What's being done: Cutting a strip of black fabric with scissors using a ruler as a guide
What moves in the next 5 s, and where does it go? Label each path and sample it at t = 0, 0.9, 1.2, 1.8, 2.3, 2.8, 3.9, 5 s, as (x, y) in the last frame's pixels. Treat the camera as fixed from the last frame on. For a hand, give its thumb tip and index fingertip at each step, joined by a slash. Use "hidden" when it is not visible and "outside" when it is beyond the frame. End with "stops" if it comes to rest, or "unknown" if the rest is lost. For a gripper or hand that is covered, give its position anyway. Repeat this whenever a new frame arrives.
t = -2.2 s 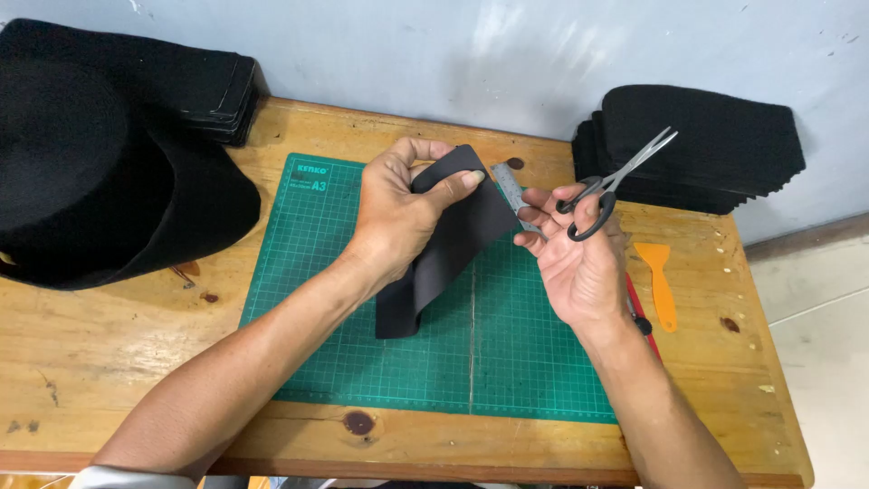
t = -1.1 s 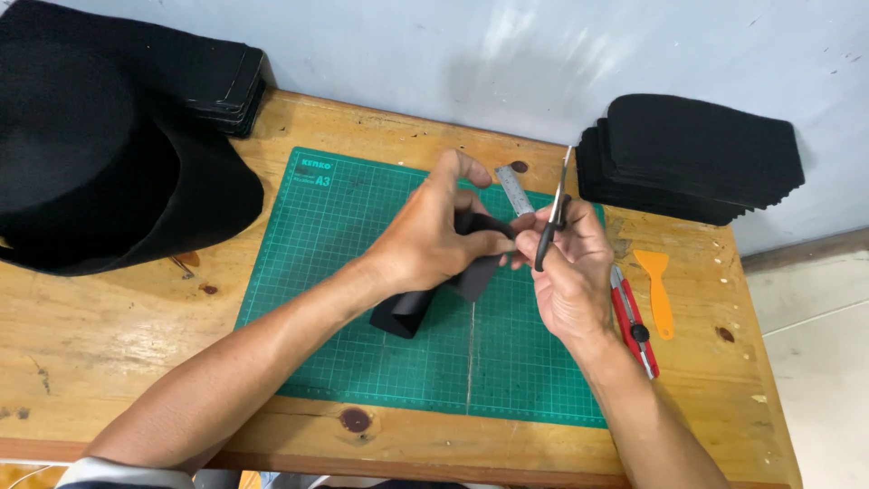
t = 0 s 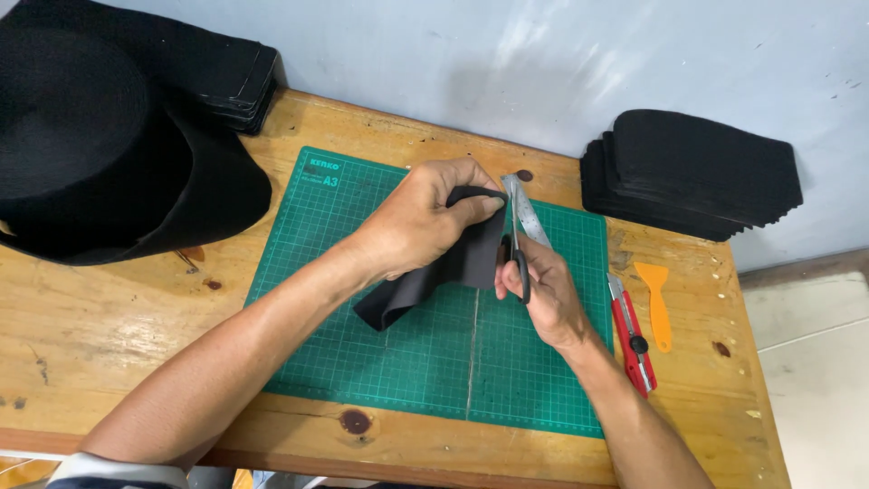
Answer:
right hand: (499, 262)/(490, 283) (500, 269)/(491, 289) (495, 267)/(489, 287) (493, 267)/(494, 290) (492, 266)/(494, 288) (490, 267)/(492, 287) (521, 264)/(496, 283) (502, 268)/(494, 293)

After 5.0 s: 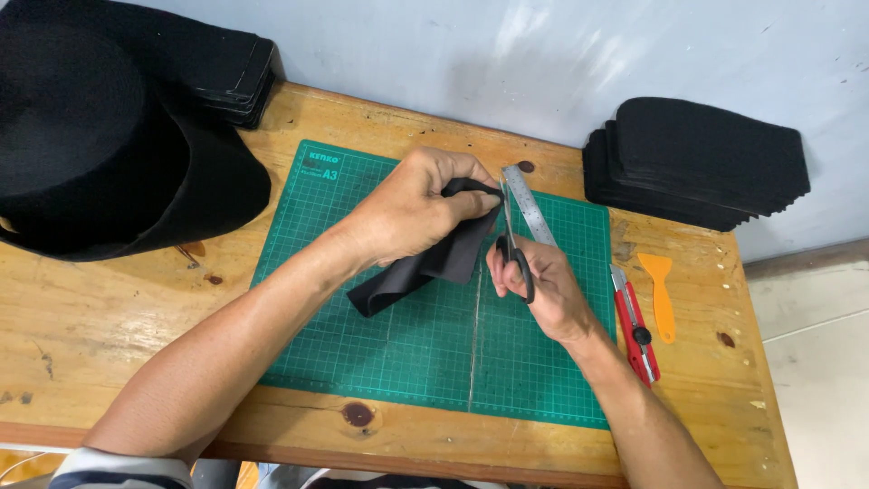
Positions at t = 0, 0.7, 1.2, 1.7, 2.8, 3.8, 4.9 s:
black fabric strip: (430, 259) (431, 256) (444, 259) (448, 247) (447, 289) (436, 242) (421, 245)
black-handled scissors: (511, 242) (532, 225) (529, 223) (589, 192) (530, 221) (535, 226) (506, 240)
left hand: (492, 197)/(506, 200) (484, 194)/(497, 195) (493, 208)/(498, 175) (496, 194)/(497, 146) (497, 257)/(498, 195) (495, 193)/(492, 201) (487, 196)/(488, 202)
right hand: (502, 260)/(494, 286) (521, 248)/(525, 268) (510, 247)/(520, 245) (557, 213)/(561, 201) (512, 248)/(537, 220) (519, 246)/(516, 238) (494, 260)/(499, 280)

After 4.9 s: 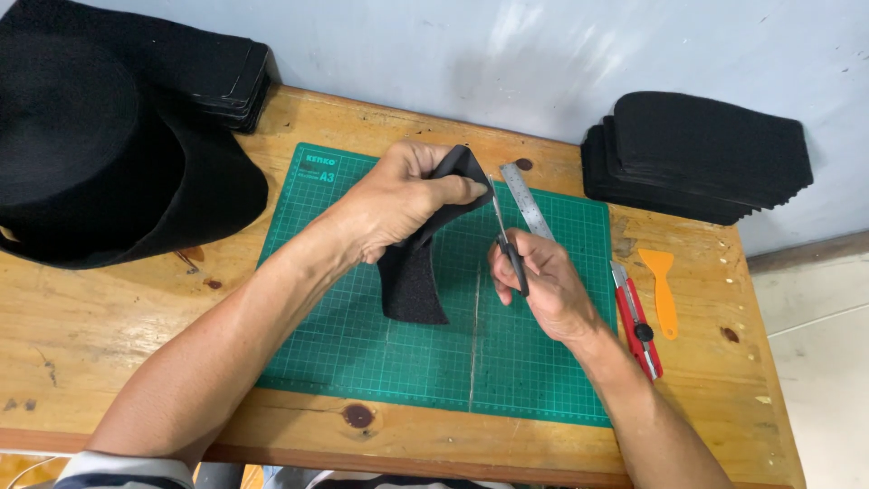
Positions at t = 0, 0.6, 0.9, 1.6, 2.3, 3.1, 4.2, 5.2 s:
black fabric strip: (417, 244) (415, 246) (413, 246) (413, 249) (413, 248) (411, 248) (439, 263) (426, 247)
black-handled scissors: (504, 238) (503, 239) (502, 240) (502, 239) (501, 240) (501, 240) (573, 200) (507, 237)
left hand: (482, 194)/(484, 201) (481, 194)/(482, 199) (481, 194)/(480, 202) (480, 198)/(484, 204) (479, 196)/(481, 200) (480, 195)/(484, 201) (495, 216)/(486, 225) (486, 193)/(478, 204)
right hand: (491, 259)/(497, 279) (490, 259)/(498, 281) (494, 259)/(498, 286) (490, 260)/(497, 282) (488, 263)/(497, 282) (488, 261)/(497, 284) (534, 227)/(540, 203) (497, 263)/(501, 280)

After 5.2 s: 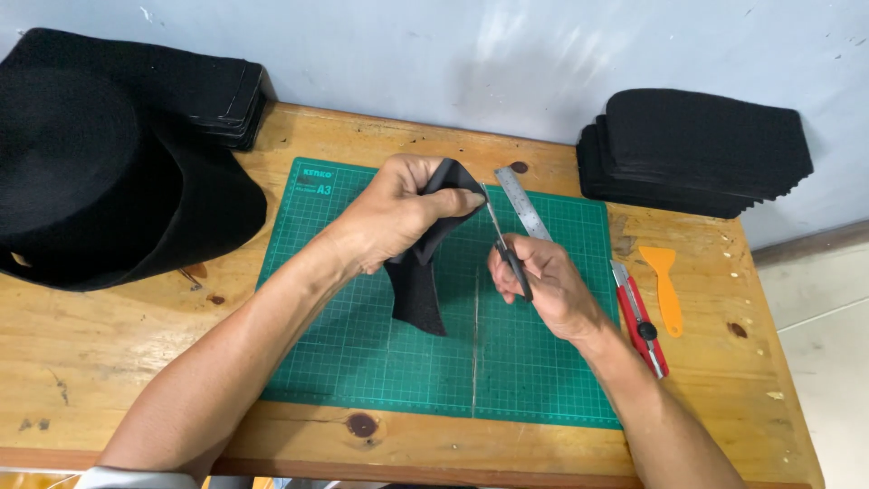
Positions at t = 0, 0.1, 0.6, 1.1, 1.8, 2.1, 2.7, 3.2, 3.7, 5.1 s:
black fabric strip: (420, 255) (419, 256) (414, 256) (410, 258) (408, 260) (409, 260) (409, 260) (429, 267) (448, 288) (445, 298)
black-handled scissors: (501, 242) (500, 242) (498, 245) (496, 245) (497, 246) (498, 247) (497, 247) (541, 215) (581, 190) (538, 214)
left hand: (476, 200)/(469, 211) (473, 200)/(468, 212) (474, 204)/(464, 215) (471, 208)/(464, 216) (473, 213)/(466, 219) (472, 213)/(467, 220) (474, 211)/(467, 220) (484, 223)/(478, 227) (489, 251)/(483, 232) (472, 226)/(448, 146)
right hand: (492, 269)/(497, 285) (492, 269)/(499, 286) (490, 271)/(495, 289) (484, 272)/(491, 289) (485, 271)/(498, 290) (488, 272)/(499, 291) (489, 272)/(495, 289) (520, 235)/(504, 241) (547, 214)/(565, 197) (509, 237)/(538, 215)

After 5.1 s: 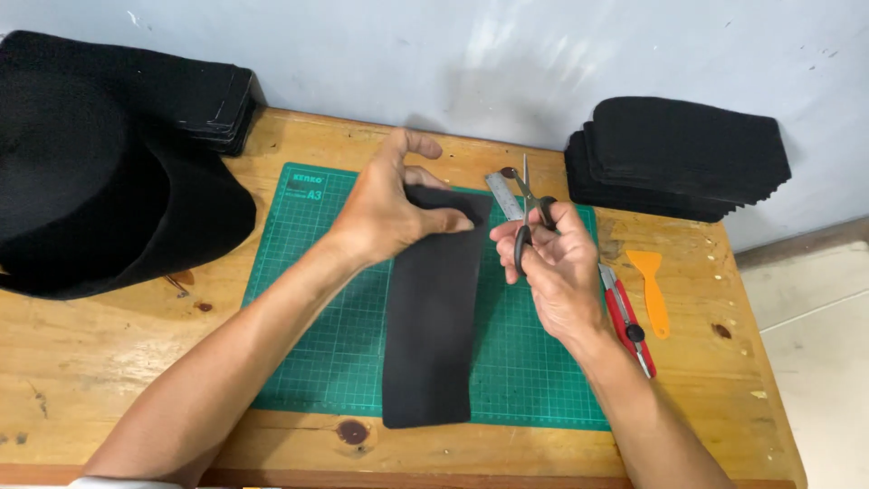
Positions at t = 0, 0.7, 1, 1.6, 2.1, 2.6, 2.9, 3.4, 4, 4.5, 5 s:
black fabric strip: (434, 302) (420, 264) (383, 216) (415, 263) (420, 267) (421, 270) (421, 270) (421, 271) (417, 269) (453, 293) (459, 299)
black-handled scissors: (525, 217) (577, 192) (636, 177) (499, 238) (494, 241) (494, 242) (494, 241) (492, 241) (496, 236) (495, 245) (491, 247)
left hand: (460, 229)/(436, 150) (457, 180)/(466, 172) (410, 122)/(407, 111) (462, 171)/(459, 154) (465, 183)/(465, 161) (465, 183)/(467, 163) (469, 187)/(471, 167) (468, 189)/(470, 170) (468, 184)/(470, 167) (484, 196)/(475, 183) (484, 200)/(477, 187)
right hand: (497, 240)/(526, 218) (558, 211)/(544, 218) (622, 200)/(596, 212) (494, 255)/(493, 279) (475, 260)/(489, 283) (475, 263)/(489, 287) (473, 263)/(487, 287) (473, 262)/(489, 286) (480, 257)/(488, 281) (479, 264)/(484, 291) (473, 265)/(473, 286)

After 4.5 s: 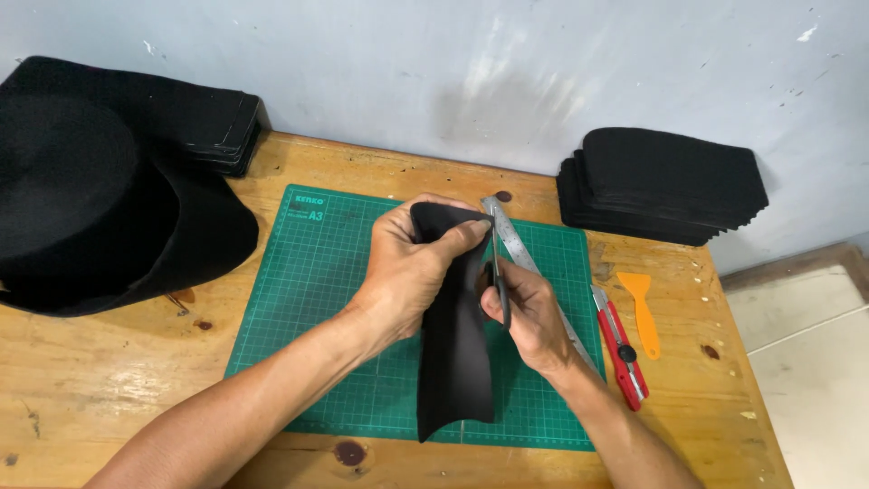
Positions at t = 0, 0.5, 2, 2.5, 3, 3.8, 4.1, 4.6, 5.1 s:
black fabric strip: (456, 315) (461, 322) (455, 319) (442, 313) (418, 307) (393, 296) (391, 294) (380, 294) (394, 290)
black-handled scissors: (496, 269) (492, 271) (496, 274) (496, 274) (493, 273) (487, 275) (487, 276) (483, 276) (515, 256)
left hand: (486, 224)/(477, 211) (486, 227)/(479, 215) (491, 231)/(484, 216) (490, 231)/(485, 213) (482, 231)/(483, 208) (462, 234)/(455, 202) (463, 233)/(457, 202) (454, 235)/(450, 204) (460, 223)/(457, 199)
right hand: (480, 288)/(485, 313) (475, 289)/(475, 309) (478, 287)/(472, 304) (473, 294)/(473, 315) (481, 293)/(477, 320) (478, 300)/(484, 323) (477, 302)/(486, 325) (473, 300)/(489, 326) (504, 278)/(507, 304)

